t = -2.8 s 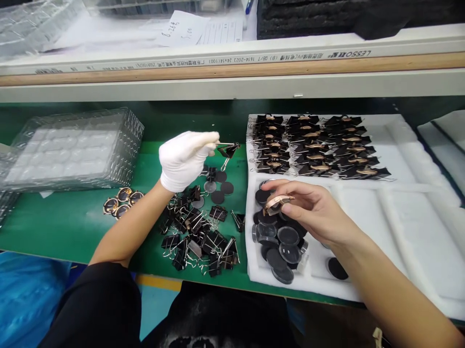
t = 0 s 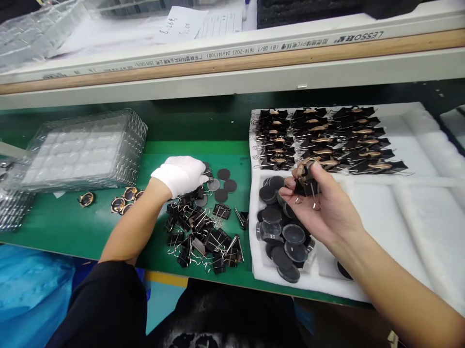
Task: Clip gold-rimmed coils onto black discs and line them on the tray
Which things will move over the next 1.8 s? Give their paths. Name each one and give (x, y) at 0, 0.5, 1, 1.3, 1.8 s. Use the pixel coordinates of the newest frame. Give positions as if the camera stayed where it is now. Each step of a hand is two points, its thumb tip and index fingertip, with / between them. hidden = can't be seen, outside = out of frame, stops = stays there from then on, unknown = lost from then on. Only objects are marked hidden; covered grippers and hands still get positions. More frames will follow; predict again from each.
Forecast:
gold-rimmed coil with black disc: (307, 170) (277, 199) (279, 206) (305, 197) (307, 214)
black binder clip: hidden (263, 182) (262, 193) (263, 188) (281, 215)
left hand: (208, 176)/(194, 179) (252, 194)/(242, 181) (249, 204)/(224, 200) (250, 198)/(223, 204) (263, 220)/(235, 224)
right hand: (306, 160)/(305, 169) (273, 198)/(264, 192) (273, 203)/(263, 201) (296, 201)/(285, 198) (296, 216)/(286, 208)

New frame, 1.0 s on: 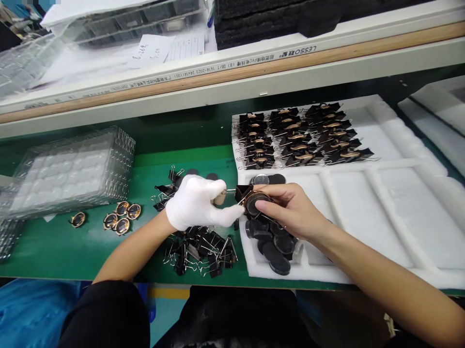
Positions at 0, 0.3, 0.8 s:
gold-rimmed coil with black disc: (257, 203) (278, 192) (283, 207)
black binder clip: (243, 193) (243, 189) (263, 212)
left hand: (234, 205)/(209, 204) (232, 199)/(208, 208) (247, 218)/(222, 225)
right hand: (251, 202)/(243, 201) (270, 197)/(262, 195) (274, 211)/(265, 205)

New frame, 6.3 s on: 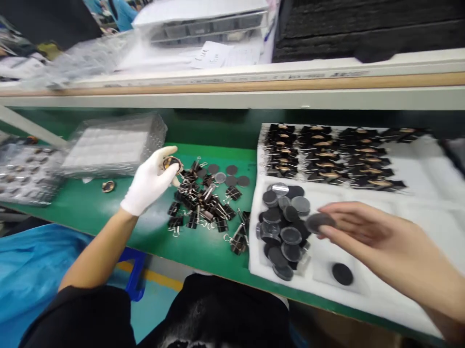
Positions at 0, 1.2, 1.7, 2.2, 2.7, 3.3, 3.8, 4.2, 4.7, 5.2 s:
gold-rimmed coil: (172, 165) (291, 194) (286, 208) (286, 219) (297, 194) (290, 205) (329, 185) (296, 193) (295, 212) (314, 204)
black disc: (320, 223) (292, 196) (285, 213) (286, 223) (298, 197) (290, 208) (333, 185) (296, 196) (296, 214) (312, 207)
black binder clip: hidden hidden (279, 192) (279, 198) (275, 198) (271, 208) (325, 202) (295, 213) hidden hidden
black binder clip: hidden hidden hidden hidden hidden hidden hidden (252, 178) (279, 197) (271, 204)
left hand: (182, 168)/(181, 153) (220, 174)/(203, 176) (273, 181)/(245, 191) (269, 204)/(240, 202) (261, 206)/(236, 209) (259, 215)/(235, 220) (236, 184)/(224, 180) (248, 178)/(230, 183) (264, 209)/(238, 202) (259, 211)/(238, 211)
right hand: (312, 225)/(313, 215) (291, 194)/(287, 194) (282, 212)/(280, 207) (286, 219)/(281, 215) (301, 196)/(292, 194) (286, 207)/(280, 205) (326, 179)/(316, 185) (294, 194)/(283, 194) (290, 215)/(279, 211) (306, 212)/(296, 209)

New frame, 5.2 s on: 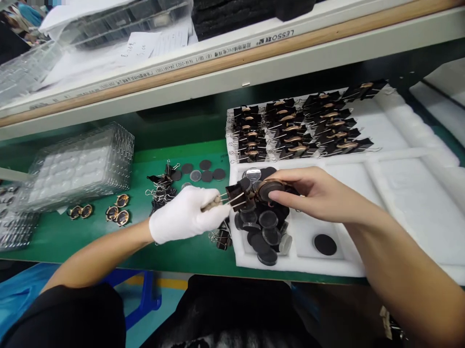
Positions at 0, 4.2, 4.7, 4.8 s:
gold-rimmed coil: hidden (127, 218) (127, 218) (146, 215)
black disc: hidden hidden (278, 222) (263, 223)
left hand: (226, 207)/(204, 212) (134, 219)/(126, 223) (129, 216)/(132, 219) (132, 214)/(134, 217)

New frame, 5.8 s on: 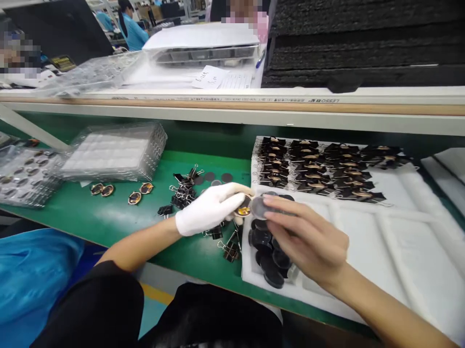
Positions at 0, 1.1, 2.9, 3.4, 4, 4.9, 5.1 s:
gold-rimmed coil: (243, 208) (266, 204) (276, 207) (293, 194) (295, 196) (318, 189) (305, 191)
black disc: (260, 206) (268, 204) (278, 212) (293, 196) (296, 198) (319, 188) (306, 190)
black binder clip: hidden hidden hidden hidden (285, 189) (300, 197) (290, 199)
left hand: (248, 195)/(255, 198) (198, 173)/(200, 168) (305, 159)/(290, 175) unknown
right hand: (271, 222)/(264, 220) (269, 197)/(266, 198) (273, 212)/(272, 205) (293, 195)/(298, 189) (289, 197)/(295, 191) (311, 185)/(310, 188) (297, 188)/(295, 189)

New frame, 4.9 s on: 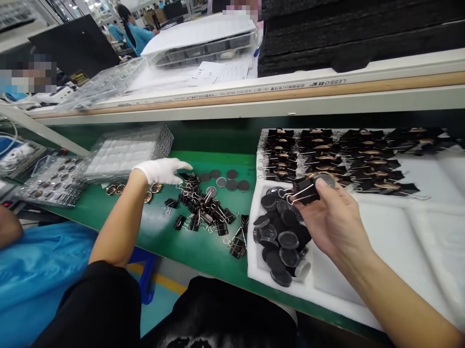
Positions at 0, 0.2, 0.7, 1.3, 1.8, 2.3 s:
gold-rimmed coil: (325, 182) (310, 184) (294, 194) (285, 201) (280, 207) (286, 199)
black disc: (326, 181) (311, 183) (294, 196) (283, 206) (278, 210) (284, 202)
black binder clip: (305, 190) (294, 193) (280, 206) hidden hidden hidden
black binder clip: hidden (189, 179) (184, 159) (283, 187) (272, 184) (290, 187)
left hand: (185, 180)/(192, 169) (189, 185)/(196, 176) (188, 161)/(184, 164) (285, 160)/(278, 166) (287, 146)/(266, 173) (315, 142)/(276, 168)
right hand: (316, 177)/(316, 180) (301, 181)/(300, 182) (283, 192)/(280, 193) (275, 203)/(270, 200) (271, 209)/(266, 210) (276, 198)/(293, 218)

